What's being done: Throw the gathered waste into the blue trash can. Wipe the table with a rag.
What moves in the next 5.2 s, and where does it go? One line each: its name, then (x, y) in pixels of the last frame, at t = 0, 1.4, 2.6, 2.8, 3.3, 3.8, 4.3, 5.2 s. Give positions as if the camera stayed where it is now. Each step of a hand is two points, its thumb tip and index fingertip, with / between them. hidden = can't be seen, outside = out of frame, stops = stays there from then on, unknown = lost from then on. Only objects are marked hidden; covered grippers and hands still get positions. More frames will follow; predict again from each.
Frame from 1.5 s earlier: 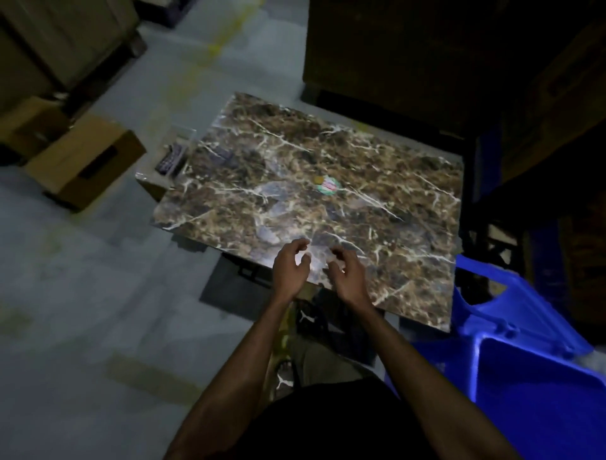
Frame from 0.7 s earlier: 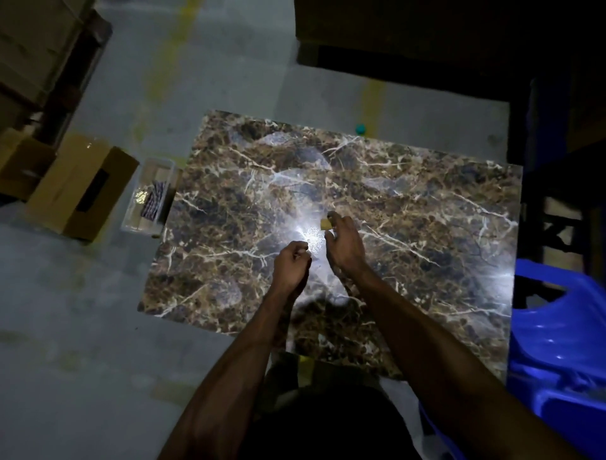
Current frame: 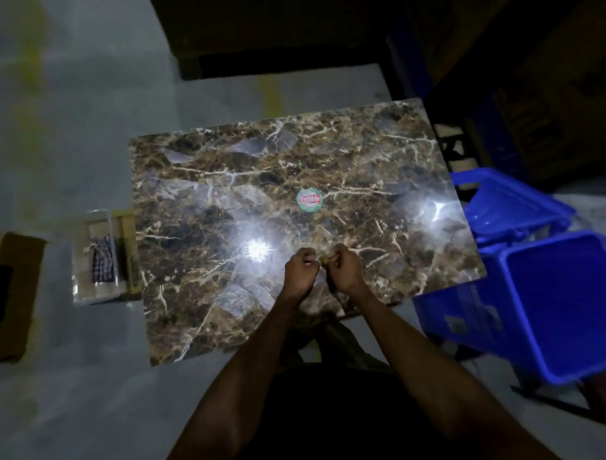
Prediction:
small yellow waste scrap: (326, 259) outside hidden hidden hidden hidden hidden hidden
left hand: (314, 265)/(317, 257) (553, 334)/(563, 337) (511, 416)/(514, 411) (491, 453)/(489, 446) outside outside outside (7, 316)/(11, 306)
right hand: (332, 262)/(334, 263) (581, 363)/(587, 359) (522, 379)/(524, 384) (505, 405)/(505, 410) outside outside outside (47, 307)/(55, 295)

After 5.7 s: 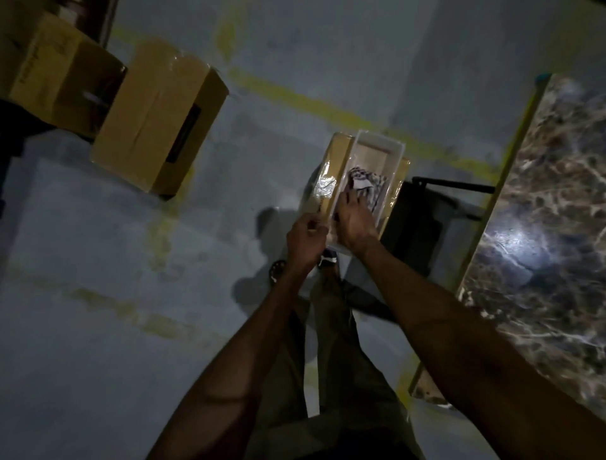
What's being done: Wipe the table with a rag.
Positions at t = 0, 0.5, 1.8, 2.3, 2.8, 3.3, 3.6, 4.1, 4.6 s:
purple and white checkered rag: (365, 189) (357, 211) outside outside outside (523, 417) (508, 389) (498, 375) (481, 377)
left hand: (323, 230)/(323, 224) (326, 237)/(329, 217) outside outside outside (525, 383)/(533, 353) (462, 386)/(448, 337) (425, 395)/(457, 339) (414, 399)/(454, 341)
right hand: (346, 222)/(348, 198) (379, 213)/(378, 201) outside outside outside (528, 447)/(530, 455) (510, 414)/(519, 383) (473, 387)/(499, 358) (455, 394)/(474, 358)

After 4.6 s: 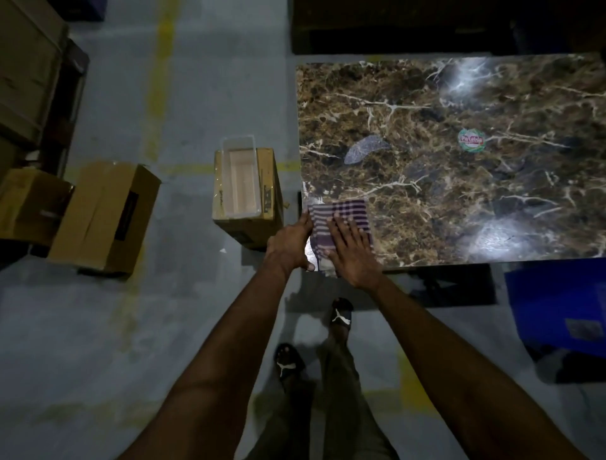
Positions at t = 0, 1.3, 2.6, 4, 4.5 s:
purple and white checkered rag: (341, 230) (344, 235) (351, 233) (334, 195) (333, 201)
left hand: (309, 273)/(312, 215) (308, 263)/(304, 209) (309, 271)/(305, 210) (313, 267)/(299, 198) (313, 268)/(304, 204)
right hand: (329, 249)/(333, 222) (332, 252)/(340, 225) (339, 246)/(345, 222) (318, 211)/(323, 187) (319, 217)/(323, 194)

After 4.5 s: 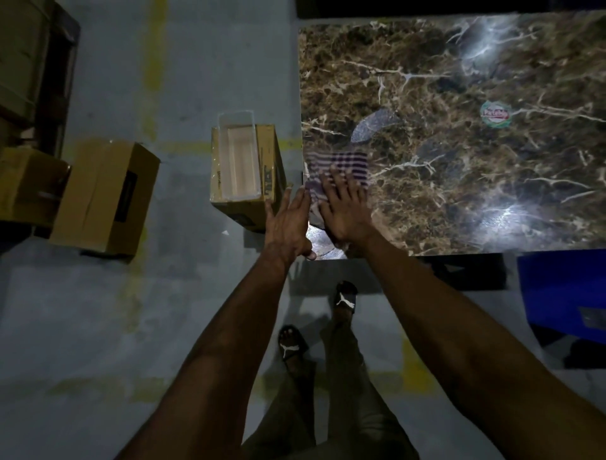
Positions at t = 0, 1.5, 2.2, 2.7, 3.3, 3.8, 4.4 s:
purple and white checkered rag: (337, 184) (378, 239) (356, 218) (342, 219) (342, 220) (359, 192) (365, 179)
left hand: (314, 257)/(305, 187) (310, 256)/(307, 199) (308, 252)/(307, 200) (306, 238)/(309, 198) (321, 236)/(308, 189) (309, 249)/(303, 186) (305, 245)/(303, 191)
right hand: (321, 201)/(327, 176) (363, 257)/(370, 229) (339, 233)/(348, 206) (328, 236)/(332, 209) (333, 237)/(334, 210) (348, 207)/(349, 179) (348, 193)/(357, 172)

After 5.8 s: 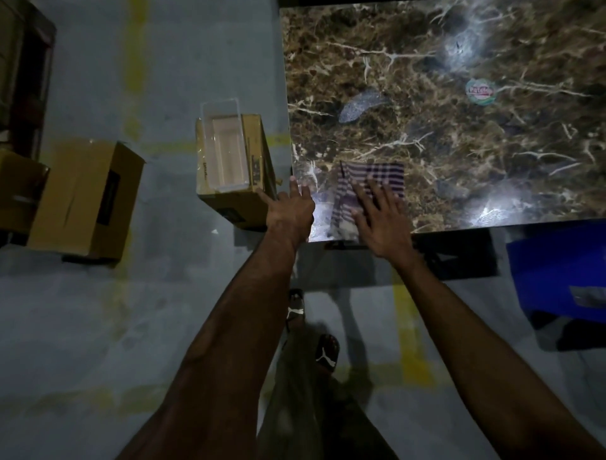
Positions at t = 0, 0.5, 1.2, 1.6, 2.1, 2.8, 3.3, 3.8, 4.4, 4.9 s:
purple and white checkered rag: (368, 196) (368, 198) (368, 213) (362, 199) (343, 197) (353, 148) (320, 130) (317, 135) (340, 179) (359, 203)
left hand: (304, 225)/(300, 182) (307, 220)/(301, 180) (305, 232)/(303, 182) (305, 231)/(302, 181) (302, 236)/(302, 182) stops
right hand: (357, 211)/(359, 183) (356, 209)/(359, 183) (361, 230)/(358, 203) (355, 215)/(353, 189) (339, 214)/(335, 189) (340, 159)/(343, 138) (310, 141)/(311, 116) (306, 149)/(304, 125) (338, 195)/(332, 170) (353, 218)/(352, 190)

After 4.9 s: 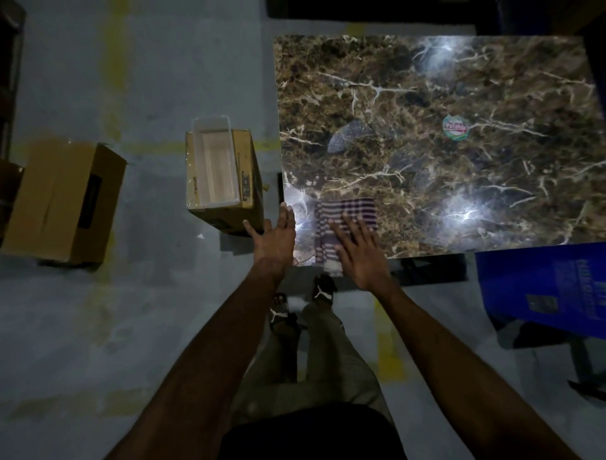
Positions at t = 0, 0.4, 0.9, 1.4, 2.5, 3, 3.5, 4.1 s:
purple and white checkered rag: (345, 231) (347, 244) (359, 243) (351, 218) (309, 155) (300, 155) (307, 155) (325, 154)
left hand: (292, 262)/(286, 208) (293, 264)/(286, 208) (294, 264)/(286, 207) (292, 263)/(284, 206) (289, 219)/(278, 183) (282, 223)/(273, 191) (286, 237)/(279, 184) (282, 221)/(277, 175)
right hand: (339, 245)/(338, 219) (338, 258)/(338, 233) (349, 255)/(350, 230) (343, 230)/(342, 205) (298, 170)/(295, 147) (291, 173)/(287, 150) (302, 171)/(296, 150) (318, 167)/(314, 144)

